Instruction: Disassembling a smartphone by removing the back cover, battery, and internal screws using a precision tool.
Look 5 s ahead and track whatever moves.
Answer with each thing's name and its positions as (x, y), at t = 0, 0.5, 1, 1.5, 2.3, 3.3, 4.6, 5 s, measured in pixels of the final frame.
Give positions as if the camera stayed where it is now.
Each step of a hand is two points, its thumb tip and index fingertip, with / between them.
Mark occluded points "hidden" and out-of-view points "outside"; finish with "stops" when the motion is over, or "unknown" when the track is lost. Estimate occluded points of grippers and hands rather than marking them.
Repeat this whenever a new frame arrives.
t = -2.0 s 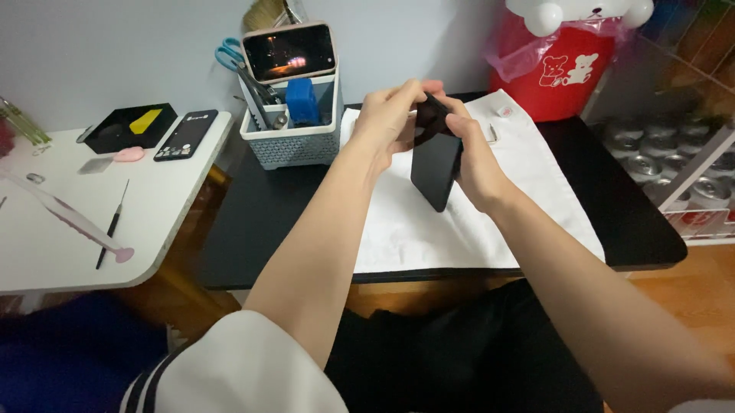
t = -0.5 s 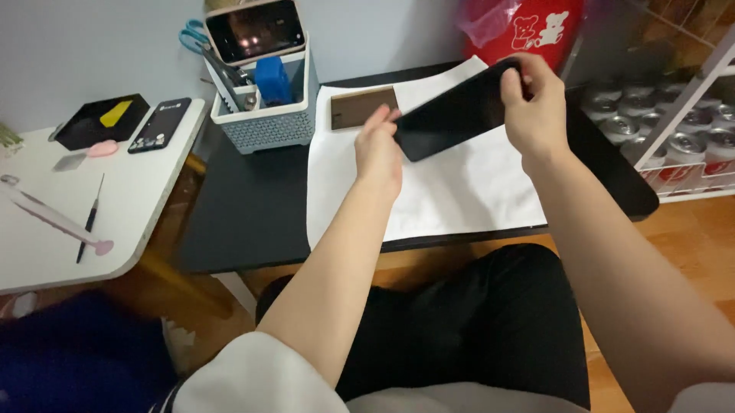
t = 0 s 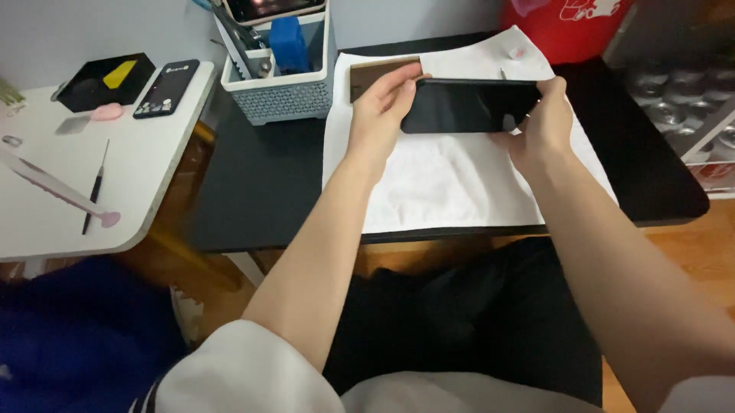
black smartphone body: (471, 106) (469, 80) (468, 81) (440, 102) (447, 102) (448, 106) (449, 107) (443, 102)
black phone back cover: hidden hidden (464, 81) (435, 105) stops
left hand: (411, 85)/(419, 67) (434, 102)/(441, 61) (478, 98)/(473, 13) (485, 70)/(458, 30) (489, 79)/(469, 37) (482, 106)/(464, 40) (481, 120)/(461, 43) (460, 68)/(442, 27)
right hand: (540, 88)/(529, 84) (514, 55)/(496, 66) (460, 103)/(449, 118) (469, 55)/(444, 22) (472, 63)/(437, 33) (474, 56)/(455, 34) (485, 64)/(470, 46) (461, 55)/(454, 17)

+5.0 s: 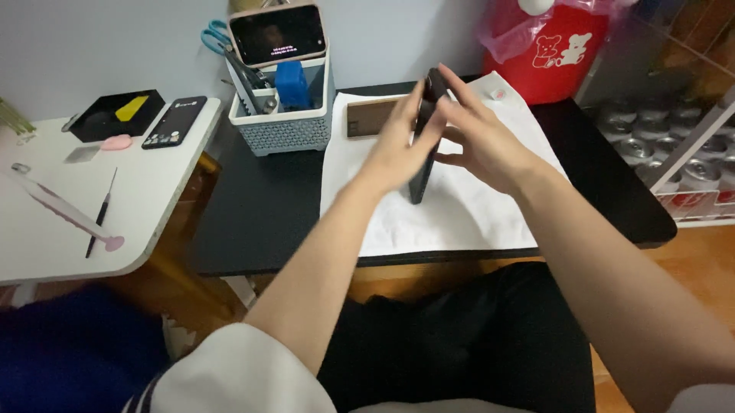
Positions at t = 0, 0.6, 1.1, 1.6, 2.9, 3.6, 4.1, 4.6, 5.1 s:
black smartphone body: (428, 138) (448, 114) (427, 121) (437, 137) (414, 148) (402, 147) (414, 150) (410, 151) (406, 148)
black phone back cover: (425, 140) hidden hidden hidden (411, 149) (399, 147) (409, 151) (404, 153) (395, 150)
left hand: (442, 109)/(427, 75) (439, 150)/(433, 111) (417, 115)/(437, 139) (434, 134)/(425, 149) (424, 126)/(413, 154) (401, 112)/(401, 144) (424, 121)/(406, 164) (408, 116)/(400, 151) (428, 111)/(406, 126)
right hand: (442, 99)/(436, 67) (441, 87)/(466, 59) (424, 124)/(457, 100) (435, 149)/(450, 113) (405, 118)/(448, 110) (369, 166)/(416, 127) (398, 191)/(418, 131) (395, 183)/(413, 126) (391, 176)/(407, 129)

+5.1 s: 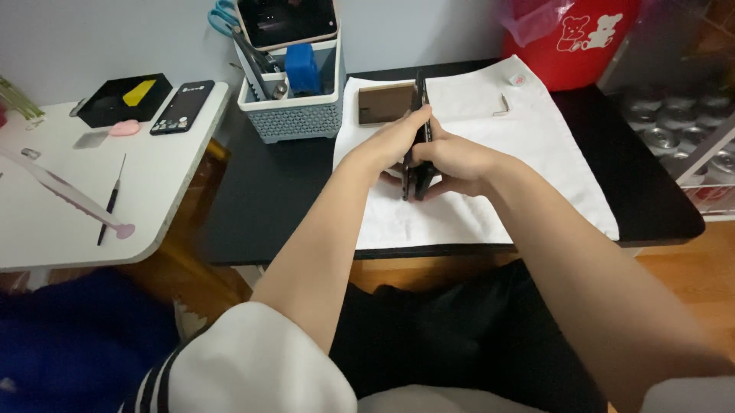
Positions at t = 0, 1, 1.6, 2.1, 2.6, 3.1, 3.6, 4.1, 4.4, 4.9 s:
black smartphone body: (423, 138) (425, 146) (447, 148) (437, 168) (440, 176) stops
black phone back cover: (411, 140) (408, 143) (370, 140) (362, 158) (455, 122) (594, 123) (596, 140) (587, 127) stops
left hand: (449, 99)/(423, 114) (433, 99)/(418, 132) (378, 110)/(375, 135) (369, 149)/(354, 145) (455, 113)/(448, 107) (410, 133)/(404, 125) (400, 148)/(398, 145) (397, 150)/(390, 134) stops
right hand: (407, 167)/(422, 118) (410, 171)/(415, 125) (451, 140)/(450, 135) (436, 174)/(463, 137) (478, 142)/(467, 136) (638, 137)/(635, 128) (619, 130)/(626, 121) (570, 123)/(586, 99) (473, 131)/(465, 117) (455, 145)/(466, 148)

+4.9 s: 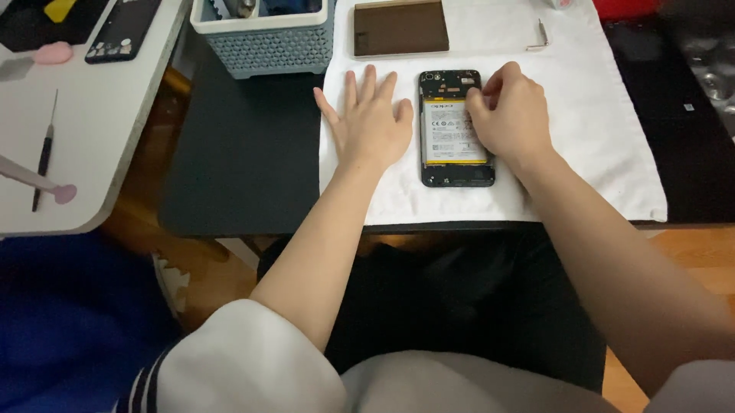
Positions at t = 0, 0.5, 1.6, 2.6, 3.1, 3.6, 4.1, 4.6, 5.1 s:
black smartphone body: (455, 128) (455, 128) (459, 95) (463, 125) stops
small silver precision screwdriver: (542, 32) (542, 32) (542, 32) (542, 32) (542, 32) hidden hidden hidden (554, 10)
left hand: (404, 98)/(394, 72) (421, 83)/(410, 66) (450, 29)/(424, 18) (420, 89)/(416, 105) (403, 88)/(386, 90) (427, 99)/(423, 94) (394, 68)/(411, 73) (381, 19)/(381, 10) (359, 27)/(365, 28)
right hand: (475, 90)/(489, 94) (507, 104)/(501, 120) (493, 53)/(498, 62) (444, 88)/(435, 95) (462, 74)/(452, 75) (551, 31)/(554, 32) (544, 39)/(577, 5) (540, 44)/(556, 16) (553, 23)/(553, 41)

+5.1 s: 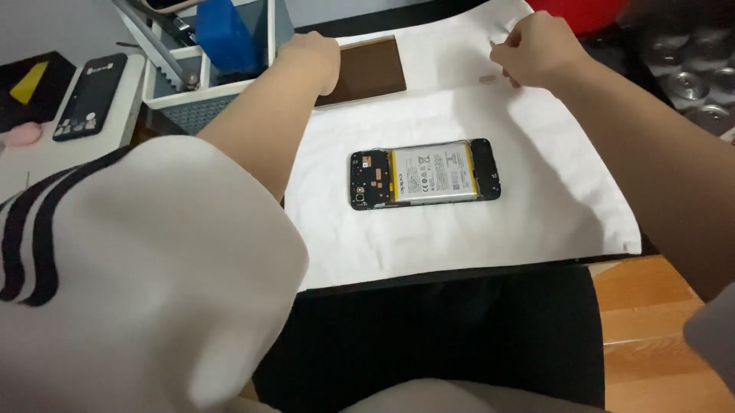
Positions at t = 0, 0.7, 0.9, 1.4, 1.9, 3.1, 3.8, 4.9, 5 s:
small silver precision screwdriver: (501, 46) (503, 43) (506, 38) (509, 42) (511, 35) (489, 67) (485, 76) (384, 87) (385, 83)
black SIM card tray: hidden hidden hidden (421, 65) (413, 82) stops
left hand: (314, 79)/(322, 77) (326, 79)/(333, 68) (330, 87)/(344, 74) (429, 39)/(431, 41) (398, 44)/(411, 55) (415, 75)/(411, 76) (358, 108)/(349, 88) (369, 74)/(385, 80) (353, 64)/(375, 69)
right hand: (504, 54)/(507, 72) (515, 51)/(501, 46) (522, 59)/(500, 60) (519, 57)/(502, 57) (523, 56)/(504, 63) (482, 79)/(489, 70) (498, 86)/(492, 76) (388, 95)/(401, 98) (384, 91)/(391, 94)

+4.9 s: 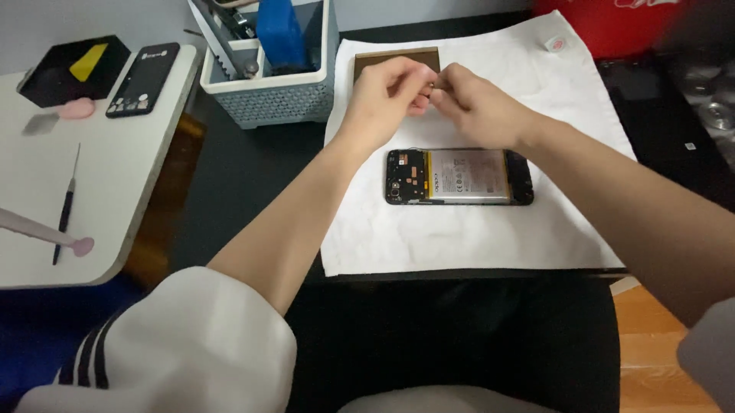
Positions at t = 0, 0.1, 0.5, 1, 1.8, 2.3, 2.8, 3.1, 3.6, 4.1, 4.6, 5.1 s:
small silver precision screwdriver: (434, 86) (434, 82) (442, 72) (494, 78) (479, 85) (470, 84) (467, 79) (459, 83) (453, 85) stops
left hand: (424, 71)/(437, 79) (408, 62)/(428, 68) (429, 64)/(430, 68) (353, 58)/(342, 60) (350, 62)/(349, 54) (355, 62)/(354, 55) (363, 68)/(361, 51) (414, 62)/(415, 55) (424, 96)/(423, 85) (409, 102)/(422, 84) (409, 98)/(421, 86) (408, 98)/(420, 91)
right hand: (435, 94)/(446, 99) (433, 90)/(438, 94) (447, 77)/(448, 87) (495, 91)/(478, 106) (478, 98)/(466, 95) (471, 99)/(462, 102) (470, 93)/(459, 97) (464, 96)/(458, 102) (457, 99)/(453, 101) (457, 97)/(450, 101) (465, 94)/(451, 102) (464, 90)/(451, 99)

